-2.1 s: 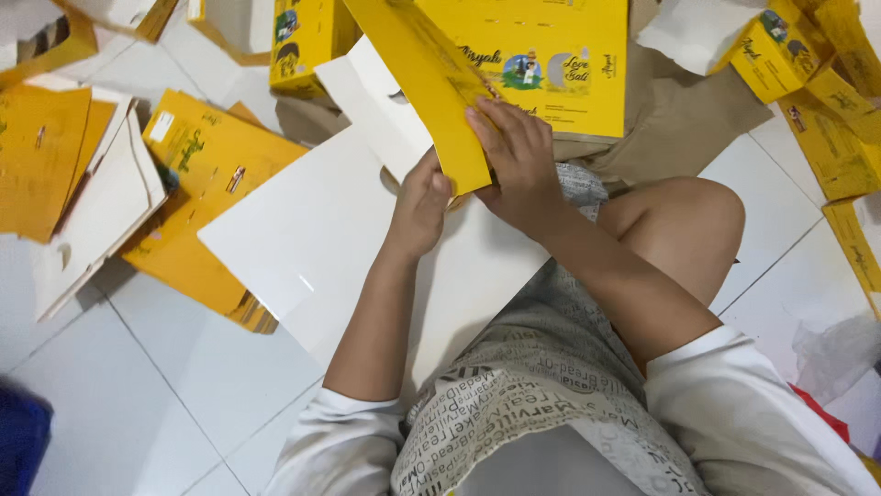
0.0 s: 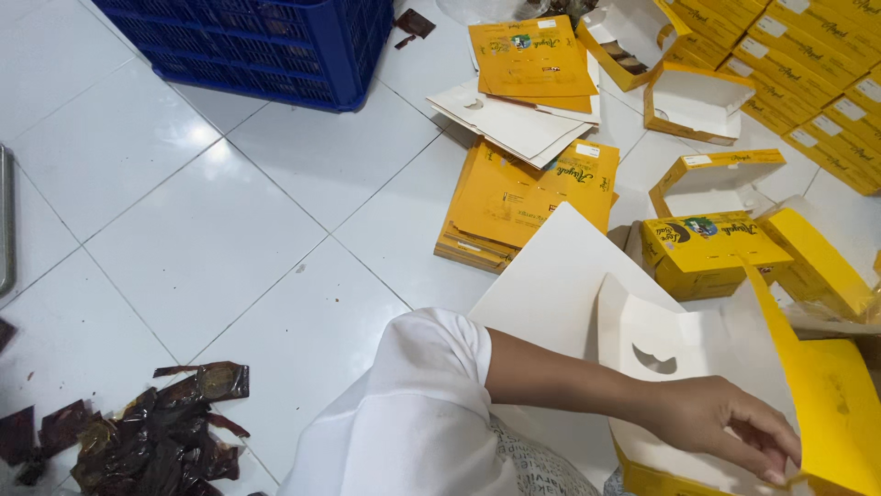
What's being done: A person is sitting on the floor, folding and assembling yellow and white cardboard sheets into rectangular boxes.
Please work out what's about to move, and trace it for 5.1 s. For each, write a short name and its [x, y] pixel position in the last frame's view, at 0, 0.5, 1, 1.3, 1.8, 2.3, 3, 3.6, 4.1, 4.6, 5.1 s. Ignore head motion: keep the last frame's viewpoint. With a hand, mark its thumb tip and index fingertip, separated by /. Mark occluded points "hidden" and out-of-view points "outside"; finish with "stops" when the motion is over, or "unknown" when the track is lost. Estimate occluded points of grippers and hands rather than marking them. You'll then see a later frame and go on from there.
partly folded yellow and white cardboard box: [716, 386] [698, 377] [728, 381] [771, 256] [768, 351] [829, 407] [788, 386] [786, 398] [781, 385] [734, 380] [709, 391]
left hand: [769, 474]/[798, 467] outside [728, 406]/[757, 399] [685, 334]/[700, 336] [703, 429]/[719, 430] [752, 437]/[738, 437] [764, 467]/[768, 469] [749, 476]/[752, 477] [725, 468]/[720, 476] [739, 481]/[769, 464] [660, 429]/[673, 426]

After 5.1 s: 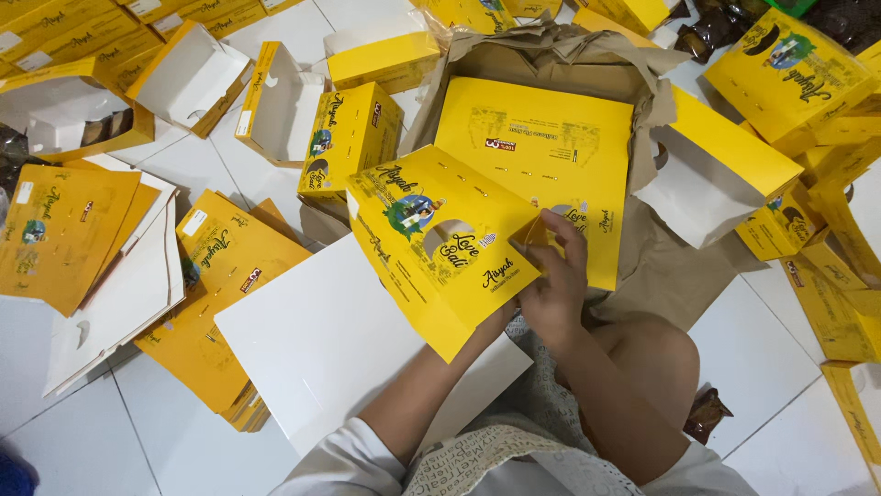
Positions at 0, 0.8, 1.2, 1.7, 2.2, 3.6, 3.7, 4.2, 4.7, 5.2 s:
partly folded yellow and white cardboard box: [443, 245] [466, 211] [471, 201] [481, 210] [490, 230] [797, 118] [860, 88] hidden hidden hidden
white and yellow cardboard sheet with crescent cutout: [365, 351] [365, 351] [365, 351] [365, 351] [365, 351] [365, 351] [365, 351] [371, 347] [389, 350] [405, 350]
left hand: [473, 287]/[476, 269] [517, 287]/[511, 290] [470, 247]/[485, 240] [519, 279]/[526, 265] [529, 283]/[542, 270] [358, 261]/[340, 230] [359, 266]/[344, 238] [321, 255]/[294, 230] [342, 278]/[327, 277] [334, 292]/[324, 286]
right hand: [516, 254]/[521, 253] [496, 291]/[493, 261] [538, 272]/[527, 264] [539, 266]/[546, 282] [545, 277]/[547, 284] [871, 226]/[832, 184] [819, 195]/[805, 181] [590, 265]/[616, 245] [471, 325]/[475, 289] [481, 306]/[479, 309]

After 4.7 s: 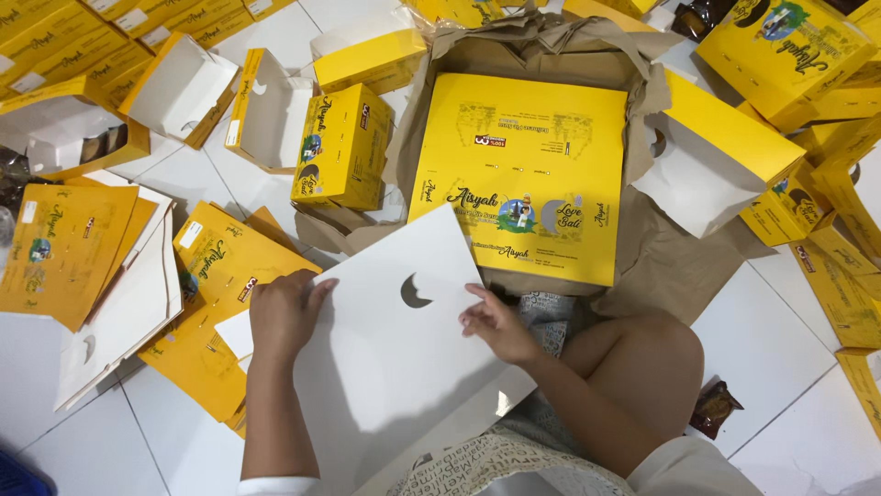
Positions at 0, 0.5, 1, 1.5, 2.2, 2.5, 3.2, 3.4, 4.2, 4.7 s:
white and yellow cardboard sheet with crescent cutout: [385, 351] [399, 352] [394, 384] [406, 388] [528, 204] [527, 201] [515, 233] [509, 234] [517, 228] [516, 222]
left hand: [331, 282]/[318, 282] [321, 297]/[312, 292] [316, 334]/[321, 323] [358, 335]/[359, 321] [474, 158]/[475, 133] [494, 120]/[491, 122] [506, 162]/[499, 136] [508, 165]/[496, 144] [502, 197]/[486, 166] [500, 209]/[484, 180]
right hand: [465, 323]/[469, 286] [472, 304]/[471, 308] [387, 286]/[397, 231] [403, 317]/[407, 300] [537, 141]/[562, 114] [544, 119]/[552, 109] [507, 169]/[533, 142] [517, 156]/[532, 152] [503, 190]/[531, 152] [504, 203]/[534, 161]

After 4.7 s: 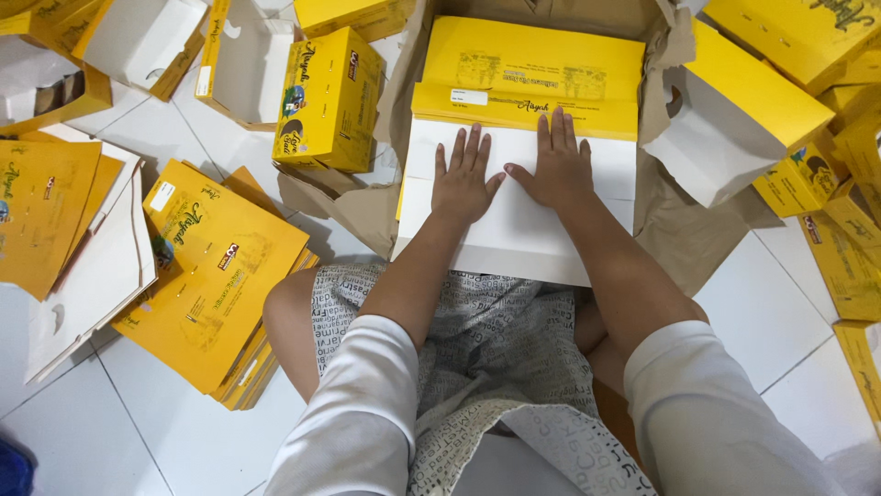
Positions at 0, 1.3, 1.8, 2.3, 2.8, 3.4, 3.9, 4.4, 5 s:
white and yellow cardboard sheet with crescent cutout: [520, 186] [526, 167] [520, 167] [535, 174] [526, 174] [525, 180] [525, 186] [519, 193] [519, 216]
left hand: [504, 171]/[487, 139] [541, 234]/[529, 226] [545, 199]/[535, 179] [543, 192]/[530, 142] [535, 199]/[520, 146] [530, 195]/[519, 146] [520, 90]/[503, 77] [514, 78]/[498, 94] [504, 103]/[494, 117]
right hand: [509, 165]/[542, 119] [513, 130]/[552, 119] [510, 96]/[535, 91] [528, 116]/[549, 87] [516, 128]/[535, 94] [517, 101]/[533, 96] [509, 126]/[527, 91] [505, 125]/[529, 90] [525, 101]/[543, 134]

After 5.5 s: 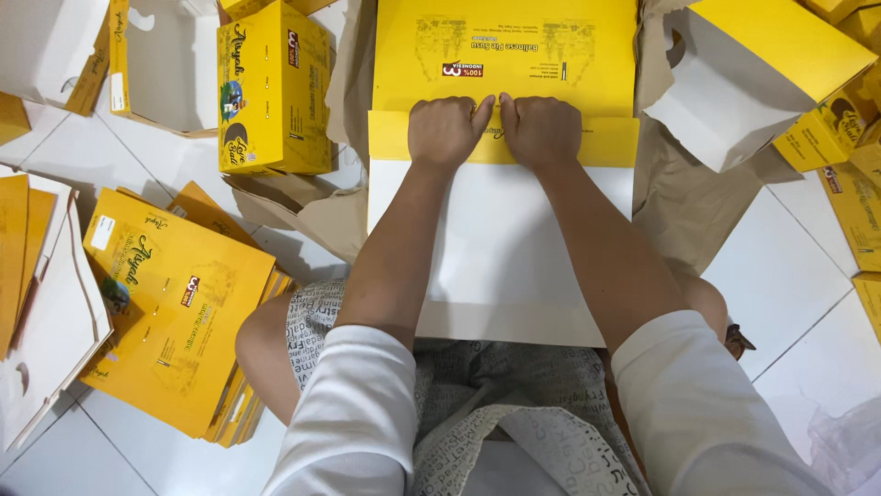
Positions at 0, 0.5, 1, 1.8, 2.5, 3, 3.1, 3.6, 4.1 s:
white and yellow cardboard sheet with crescent cutout: [500, 227] [502, 234] [502, 236] [500, 236] [502, 239] [506, 252] [506, 256] [527, 268] [565, 179]
left hand: [490, 98]/[463, 130] [459, 127]/[443, 126] [448, 118]/[429, 146] [486, 118]/[477, 141] [494, 126]/[483, 126] [503, 188]/[486, 143] [505, 191]/[482, 149] [503, 217]/[469, 170] [369, 194]/[368, 168]
right hand: [505, 95]/[526, 133] [501, 106]/[516, 134] [496, 110]/[515, 138] [500, 107]/[515, 139] [508, 113]/[512, 118] [495, 139]/[501, 120] [491, 145]/[500, 121] [523, 272]/[527, 244] [620, 316]/[641, 268]

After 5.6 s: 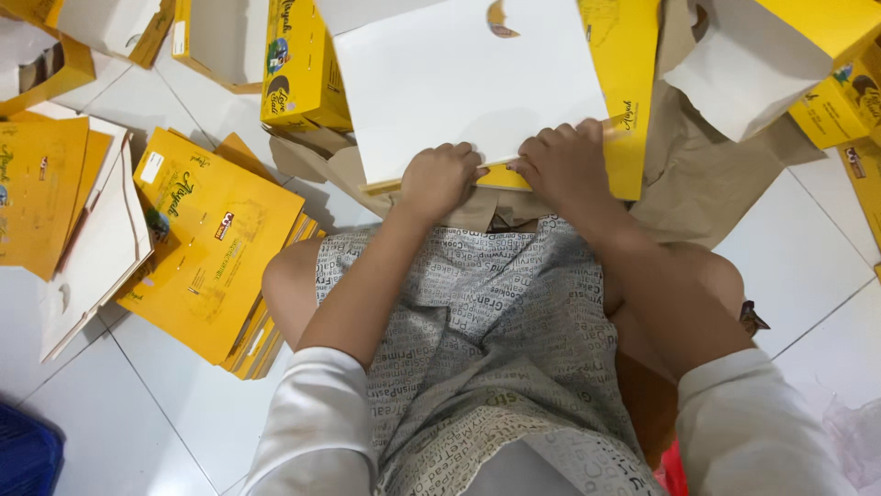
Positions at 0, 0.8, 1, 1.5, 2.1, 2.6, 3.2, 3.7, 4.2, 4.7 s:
white and yellow cardboard sheet with crescent cutout: [468, 83] [474, 74] [470, 71] [475, 76] [538, 132] [549, 99] [525, 79] [535, 70] [525, 86] [524, 75]
left hand: [481, 171]/[473, 167] [506, 108]/[492, 64] [480, 108]/[474, 70] [462, 182]/[432, 132] [419, 193]/[447, 162] [456, 174]/[444, 187] [451, 157]/[438, 147] [513, 112]/[499, 68] [527, 121]/[518, 77] [550, 109]/[548, 70]
right hand: [510, 165]/[527, 154] [497, 68]/[500, 62] [504, 77]/[505, 64] [505, 98]/[523, 87] [576, 192]/[620, 197] [617, 90]/[662, 127] [473, 58]/[496, 36] [530, 77]/[550, 26] [580, 45]/[615, 5] [559, 38]/[564, 1]

